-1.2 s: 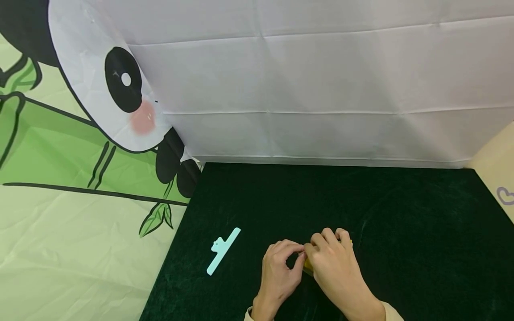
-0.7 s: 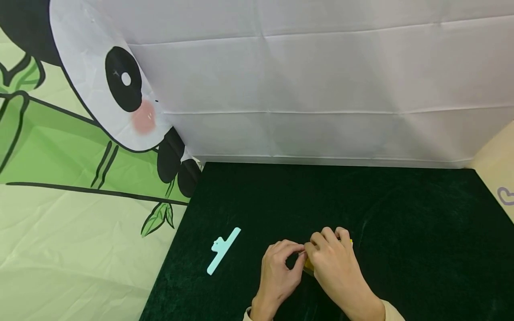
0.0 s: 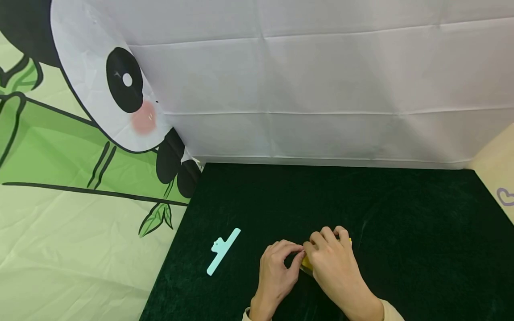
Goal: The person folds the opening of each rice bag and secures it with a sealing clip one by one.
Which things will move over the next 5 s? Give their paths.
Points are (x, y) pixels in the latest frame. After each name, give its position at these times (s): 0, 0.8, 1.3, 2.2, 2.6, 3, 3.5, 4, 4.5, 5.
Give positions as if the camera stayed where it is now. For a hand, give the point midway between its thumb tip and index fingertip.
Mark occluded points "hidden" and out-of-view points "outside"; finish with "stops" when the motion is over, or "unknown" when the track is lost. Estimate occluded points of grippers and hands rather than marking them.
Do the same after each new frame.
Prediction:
right hand: (302, 252) (297, 254) (296, 254) (293, 255) (296, 256) (303, 250) (302, 245) (309, 242) stops

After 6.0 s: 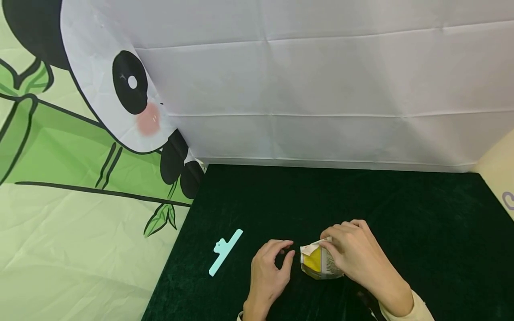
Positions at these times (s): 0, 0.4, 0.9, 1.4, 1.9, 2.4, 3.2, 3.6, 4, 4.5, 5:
left hand: (286, 246) (282, 245) (274, 243) (266, 241) (256, 239) (246, 239) (227, 240) (221, 241) stops

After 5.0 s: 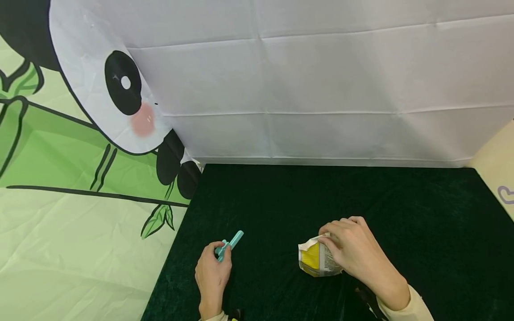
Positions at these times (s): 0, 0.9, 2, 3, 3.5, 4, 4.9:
teal sealing clip: (224, 250) (225, 249) (240, 244) (240, 243) (248, 242) (253, 242) (261, 245)
left hand: (219, 244) (221, 243) (231, 240) (230, 239) (237, 238) (241, 238) (249, 240)

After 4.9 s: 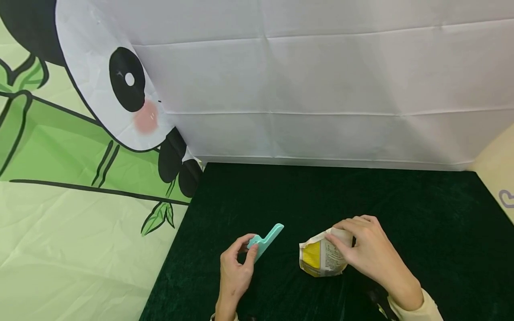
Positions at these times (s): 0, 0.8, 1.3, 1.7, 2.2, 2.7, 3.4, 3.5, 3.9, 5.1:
teal sealing clip: (262, 243) (279, 246) (282, 248) (286, 248) (290, 246) (291, 245) (294, 245) (295, 245) stops
left hand: (250, 239) (266, 240) (270, 242) (273, 243) (279, 241) (279, 239) (281, 238) (282, 238) (284, 236) (285, 235)

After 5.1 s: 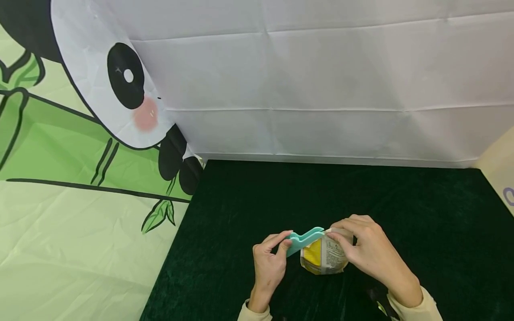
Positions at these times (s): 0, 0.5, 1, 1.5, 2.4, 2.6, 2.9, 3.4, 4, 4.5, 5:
right hand: (321, 235) (320, 236) (320, 235) (319, 233) (322, 232) (324, 230) (327, 230) (333, 241) (329, 251) (328, 255) (329, 255)

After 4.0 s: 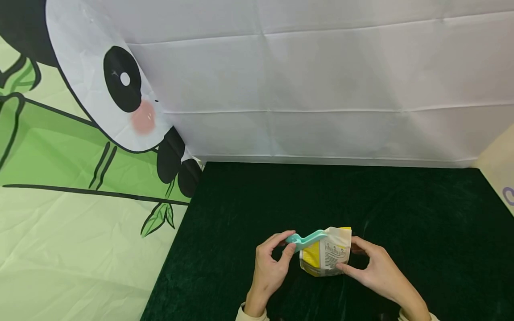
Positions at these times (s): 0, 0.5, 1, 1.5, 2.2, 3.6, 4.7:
teal sealing clip: (302, 241) (302, 241) (303, 242) (304, 242) (308, 241) (314, 238) (314, 238)
left hand: (289, 236) (288, 236) (289, 237) (291, 236) (293, 235) (299, 231) (297, 233)

